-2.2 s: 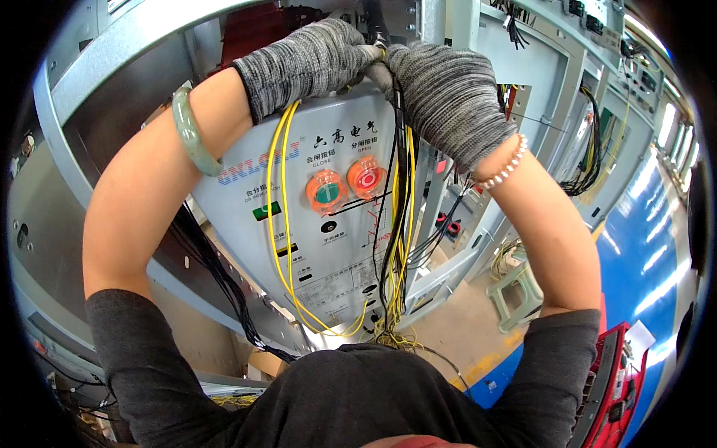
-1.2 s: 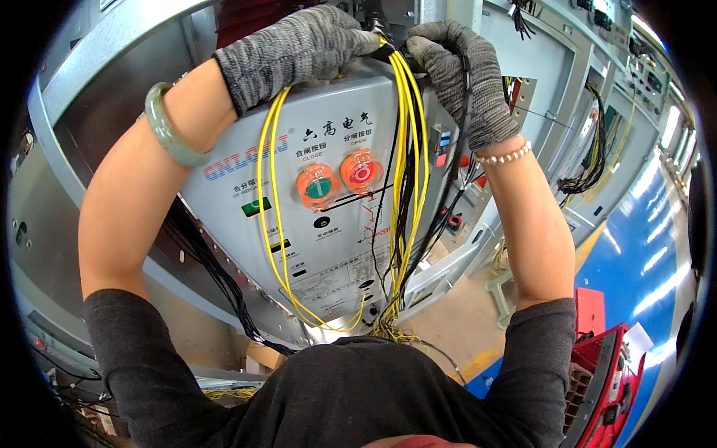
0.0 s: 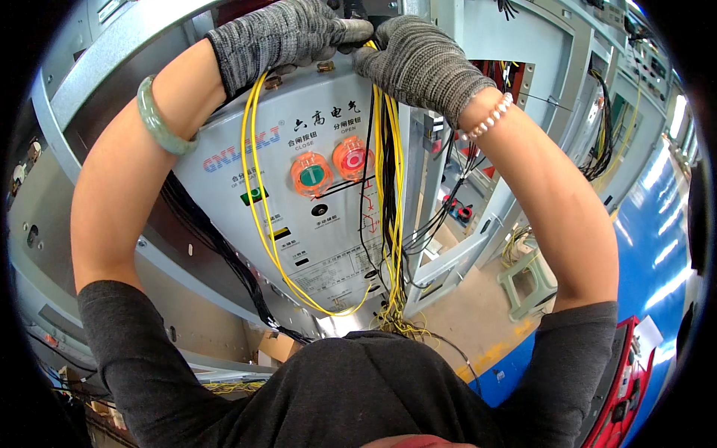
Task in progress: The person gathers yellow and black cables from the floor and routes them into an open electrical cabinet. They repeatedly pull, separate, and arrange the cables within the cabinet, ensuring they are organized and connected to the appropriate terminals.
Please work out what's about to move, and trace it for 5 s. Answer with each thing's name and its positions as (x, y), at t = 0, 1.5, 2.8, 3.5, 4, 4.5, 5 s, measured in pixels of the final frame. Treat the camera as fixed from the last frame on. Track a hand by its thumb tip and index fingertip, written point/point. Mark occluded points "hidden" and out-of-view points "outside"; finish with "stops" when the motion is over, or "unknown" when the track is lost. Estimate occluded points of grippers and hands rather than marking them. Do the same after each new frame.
black spiral cable wrap: hidden (357, 126) (329, 145) (329, 138) (312, 125) (320, 108) (360, 129)
black cable bundle with two yellow wires: (188, 213) (222, 114) (215, 118) (215, 117) (188, 124) stops
yellow and black wire bundle: (390, 190) (426, 164) (466, 156) (458, 163) (429, 172) (408, 172) (396, 172)
left hand: (366, 33)/(332, 55) (353, 22)/(361, 50) (359, 47)/(368, 46) (347, 39)/(355, 42) outside/(316, 2) outside unknown
right hand: (354, 57)/(383, 57) (381, 27)/(376, 53) (392, 18)/(423, 55) (393, 19)/(408, 54) (376, 34)/(378, 51) (317, 8)/(346, 8) (338, 20)/(364, 15)

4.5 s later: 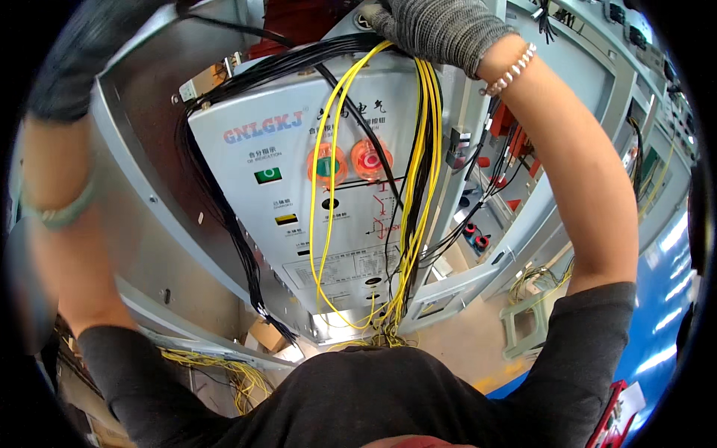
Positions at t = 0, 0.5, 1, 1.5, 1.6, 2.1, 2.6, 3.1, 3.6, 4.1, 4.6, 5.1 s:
black spiral cable wrap: (342, 95) (383, 127) (404, 145) (428, 123) (430, 124) (438, 132) (438, 141) (417, 177) (360, 173) (307, 231) (311, 189) (311, 188)
black cable bundle with two yellow wires: (188, 123) (188, 123) (188, 123) (190, 207) (187, 204) (188, 207) (191, 209) (198, 198) (203, 183) (211, 202) (205, 170) (194, 181)
right hand: (360, 4)/(389, 9) (381, 20)/(407, 20) (384, 9)/(381, 8) (388, 15)/(372, 5) (386, 23)/(379, 11) (384, 21)/(377, 16) (375, 23)/(365, 18) (399, 75)/(384, 60) (391, 89)/(423, 64) (400, 81)/(422, 56) (426, 75)/(427, 31) (391, 49)/(386, 29)

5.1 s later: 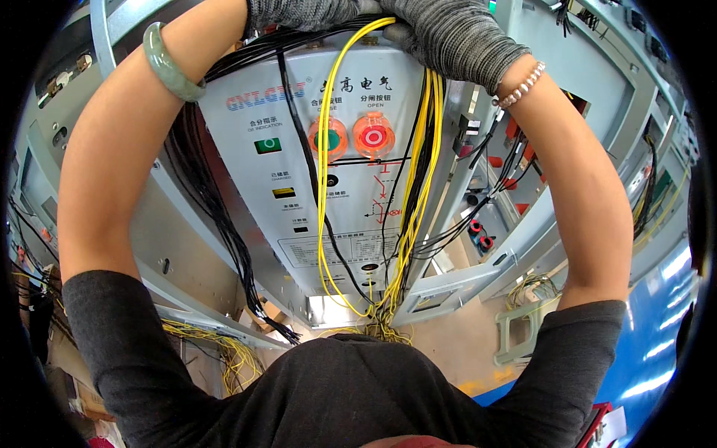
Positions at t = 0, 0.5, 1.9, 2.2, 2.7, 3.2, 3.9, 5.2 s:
black spiral cable wrap: (308, 162) (272, 162) (371, 187) (388, 184) (418, 164) (407, 171) (386, 186) (368, 247)
black cable bundle with two yellow wires: (188, 146) (182, 149) (182, 149) (201, 161) (204, 179) (204, 157) (181, 137) (185, 121)
left hand: (382, 10)/(379, 7) outside/(359, 1) (320, 148)/(288, 94) (296, 61)/(301, 26) (299, 50)/(325, 17) (307, 26)/(334, 0) (345, 13)/(371, 16) (355, 20)/(375, 12)
right hand: (400, 26)/(397, 6) (390, 23)/(390, 9) (389, 25)/(393, 14) (389, 25)/(394, 19) (401, 25)/(397, 17) (404, 13)/(402, 8) (393, 70)/(376, 48) (232, 61)/(263, 51)

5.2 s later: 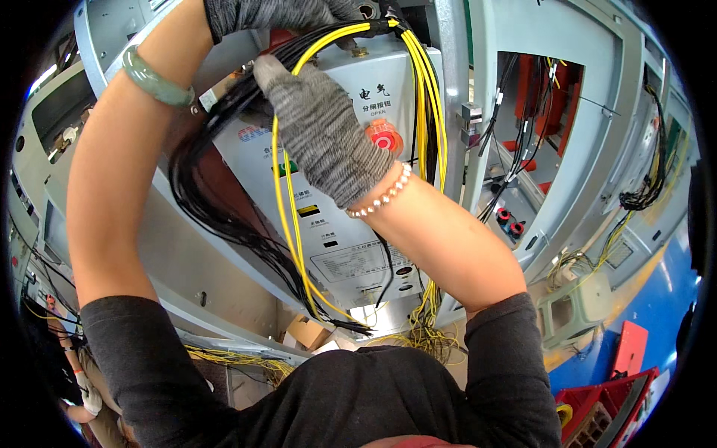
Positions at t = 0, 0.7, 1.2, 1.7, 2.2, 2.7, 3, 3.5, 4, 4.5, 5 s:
black spiral cable wrap: (387, 252) (258, 189) (251, 172) (357, 254) (441, 184) (360, 220) (408, 293) (375, 213) (337, 127) (315, 180) (292, 186)
black cable bundle with two yellow wires: (190, 168) (352, 200) (327, 211) (301, 228) (279, 244) (279, 233) (248, 234) (303, 253) (359, 264) (299, 238) (299, 230)
left hand: (324, 42)/(341, 28) (335, 48)/(339, 41) (349, 31)/(331, 39) (350, 99)/(359, 75) (334, 85)/(335, 69) (348, 53)/(326, 57) (346, 54)/(336, 66) (354, 37)/(364, 53) (343, 65)/(342, 57) (345, 41)/(330, 61) (333, 53)/(324, 73)
right hand: (221, 105)/(248, 89) (308, 155)/(308, 183) (327, 51)/(311, 79) (364, 42)/(371, 39) (377, 44)/(381, 41) (334, 111)/(337, 87) (268, 124)/(261, 133) (324, 85)/(273, 132) (311, 83)/(322, 94) (315, 83)/(316, 108) (320, 80)/(313, 105)

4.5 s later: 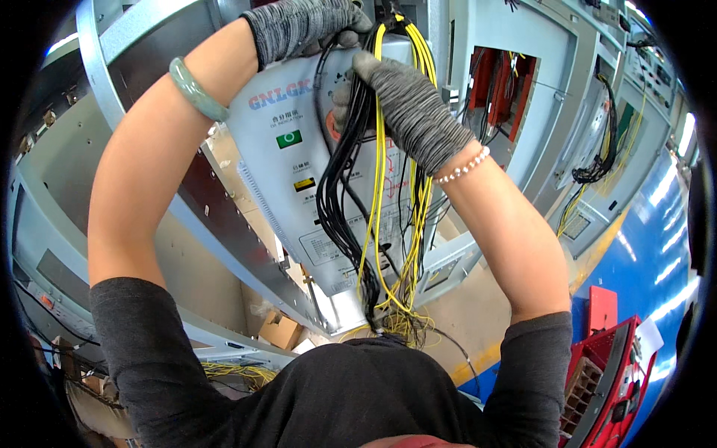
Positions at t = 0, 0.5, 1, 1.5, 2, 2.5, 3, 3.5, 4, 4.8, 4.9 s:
black spiral cable wrap: (327, 146) (312, 147) (320, 160) (307, 158) (341, 246) (425, 163) (369, 190) (337, 183) (302, 176) (434, 148) (421, 161)
black cable bundle with two yellow wires: (342, 179) (342, 172) (364, 179) (343, 179) (359, 232) (313, 185) (275, 190) (360, 195) (361, 190) (327, 185) (306, 180)
left hand: (367, 26)/(351, 41) (363, 33)/(349, 49) (367, 34)/(365, 47) (369, 38)/(354, 41) (391, 119)/(404, 95) (360, 82)/(355, 63) (369, 43)/(341, 44) (389, 37)/(386, 50) (361, 9)/(346, 34) (369, 90)/(350, 65) (360, 71)/(354, 58)
right hand: (357, 52)/(345, 76) (362, 50)/(347, 71) (354, 68)/(361, 90) (337, 95)/(358, 112) (382, 33)/(387, 33) (406, 62)/(404, 51) (358, 95)/(353, 79) (359, 74)/(336, 111) (346, 92)/(345, 122) (396, 41)/(402, 38) (384, 73)/(388, 46)

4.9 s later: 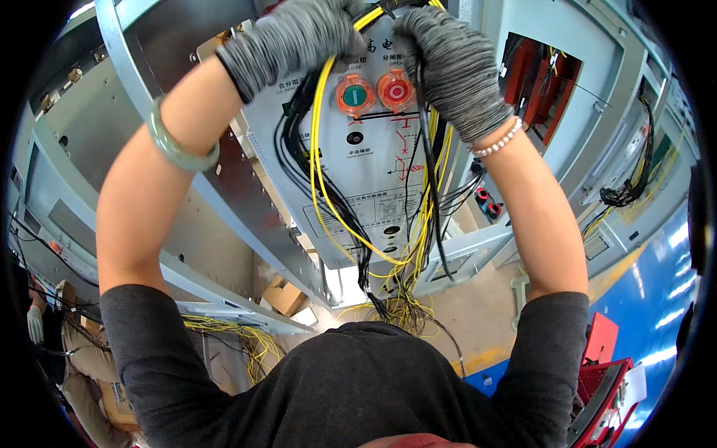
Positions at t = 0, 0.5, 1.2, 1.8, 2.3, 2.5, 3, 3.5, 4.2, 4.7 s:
black spiral cable wrap: (427, 146) (359, 166) (224, 163) (440, 257) (421, 145) (457, 155) (460, 163) (312, 153) (276, 155) (267, 145)
black cable bundle with two yellow wires: (303, 151) (271, 162) (315, 151) (324, 137) (335, 184) (306, 184) (229, 196) (235, 192) (317, 153) (298, 170)
left hand: (369, 42)/(365, 29) (366, 16)/(346, 5) outside/(325, 6) (431, 127)/(424, 84) (352, 69)/(338, 51) (343, 57)/(340, 42) (327, 44)/(322, 18) (350, 33)/(350, 22) (331, 38)/(345, 14) (358, 38)/(354, 49)
right hand: (395, 46)/(401, 18) (401, 6)/outside (378, 15)/(382, 0) (377, 22)/(390, 13) (384, 35)/(386, 20) (396, 30)/(396, 21) (408, 35)/(409, 26) (345, 40)/(338, 34) (344, 28)/(330, 49) (347, 44)/(368, 46)

